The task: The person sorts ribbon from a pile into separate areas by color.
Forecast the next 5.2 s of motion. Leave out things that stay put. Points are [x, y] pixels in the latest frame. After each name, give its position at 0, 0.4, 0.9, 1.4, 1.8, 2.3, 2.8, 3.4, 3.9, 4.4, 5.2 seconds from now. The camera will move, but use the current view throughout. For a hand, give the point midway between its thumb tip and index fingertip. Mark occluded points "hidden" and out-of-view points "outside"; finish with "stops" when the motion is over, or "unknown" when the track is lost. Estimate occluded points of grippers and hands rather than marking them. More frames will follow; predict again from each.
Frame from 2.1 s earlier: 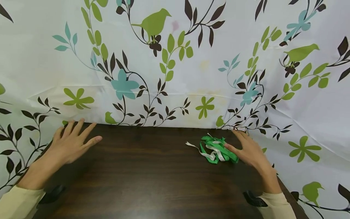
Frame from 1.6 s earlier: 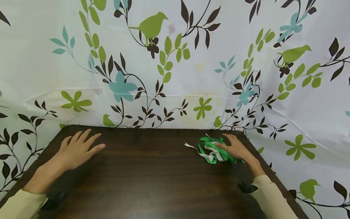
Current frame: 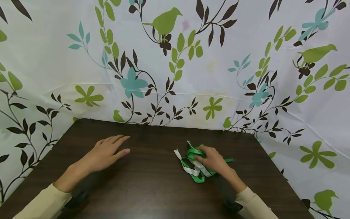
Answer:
tangled pile of ribbons: [195, 166] [189, 172] [180, 178] [175, 182] [180, 182] stops
green satin ribbon: hidden hidden hidden hidden hidden hidden [185, 157] [188, 158] [188, 154] [183, 146] [179, 144]
left hand: [125, 145] [128, 148] [132, 151] [150, 162] [172, 167] [176, 168] [181, 163] [183, 160] [178, 154] [165, 141] [153, 129]
right hand: [194, 156] [186, 161] [176, 167] [176, 170] [182, 169] [183, 166] [187, 163] [191, 161] [194, 159] [200, 158] [205, 160]

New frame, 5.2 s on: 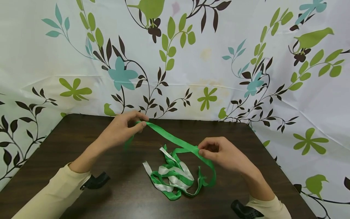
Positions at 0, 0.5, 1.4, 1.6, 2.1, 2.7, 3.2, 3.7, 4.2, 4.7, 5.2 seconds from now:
green satin ribbon: [172, 138] [175, 134] [165, 129] [162, 128] [154, 123] [146, 121] [140, 121] [137, 125] [138, 125] [134, 125] [134, 125]
left hand: [144, 123] [146, 130] [122, 121] [113, 118] [96, 113] [79, 113] [73, 117] [73, 121] [76, 119] [94, 116] [118, 130]
right hand: [199, 154] [207, 144] [209, 141] [210, 140] [212, 136] [211, 129] [202, 126] [197, 127] [206, 125] [199, 133] [179, 148]

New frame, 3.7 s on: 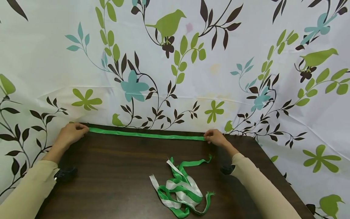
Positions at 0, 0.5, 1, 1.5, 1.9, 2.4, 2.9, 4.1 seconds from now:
green satin ribbon: hidden hidden hidden [185, 176] [185, 176] [184, 175] [184, 174] [179, 169]
left hand: [82, 129] [85, 127] [103, 125] [127, 139] [140, 148] [143, 152] [145, 156] [171, 167]
right hand: [204, 138] [213, 136] [207, 145] [188, 160] [181, 168] [179, 167] [180, 165] [172, 150]

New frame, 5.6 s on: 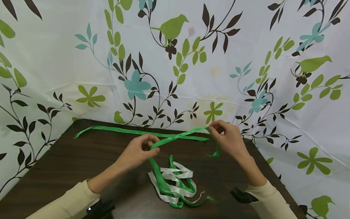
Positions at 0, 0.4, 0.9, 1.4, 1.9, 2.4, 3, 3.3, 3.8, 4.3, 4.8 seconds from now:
green satin ribbon: [164, 141] [168, 135] [173, 136] [177, 138] [178, 132] [175, 131] [170, 134] [166, 133] [163, 133] [161, 134] [161, 137]
left hand: [157, 147] [150, 139] [148, 140] [142, 146] [131, 137] [117, 131] [99, 128] [89, 127] [84, 125] [77, 122] [75, 126]
right hand: [209, 129] [220, 130] [231, 130] [240, 129] [247, 130] [252, 134] [242, 141] [239, 142] [240, 144] [242, 145] [243, 146]

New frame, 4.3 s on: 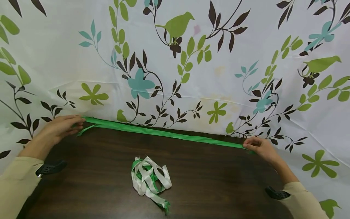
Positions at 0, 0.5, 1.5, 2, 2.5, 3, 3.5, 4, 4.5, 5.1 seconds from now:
tangled pile of ribbons: [150, 178] [150, 178] [150, 178] [150, 178] [150, 178] [150, 178] [151, 180] [154, 183] [155, 191] [158, 191]
green satin ribbon: [165, 134] [164, 136] [162, 140] [161, 139] stops
green satin ribbon: [154, 178] [154, 178] [154, 178] [154, 178] [154, 178] [153, 177] [153, 178] [152, 173] [155, 169] [159, 164]
left hand: [80, 121] [78, 124] [74, 128] [79, 122] [131, 152] [136, 163] [140, 165] [147, 167] [150, 172] [157, 166]
right hand: [246, 146] [247, 147] [240, 145] [238, 142] [220, 141] [218, 141] [211, 142] [183, 156] [155, 171] [162, 165]

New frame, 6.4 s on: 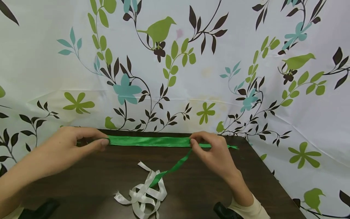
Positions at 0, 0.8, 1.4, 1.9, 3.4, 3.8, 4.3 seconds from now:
green satin ribbon: [150, 142] [134, 125] [138, 133] [144, 128] [142, 145] stops
left hand: [104, 144] [66, 114] [69, 114] [69, 121] [79, 139] [82, 141] [78, 141]
right hand: [190, 142] [197, 146] [201, 162] [223, 143] [202, 146] [201, 149] [202, 145]

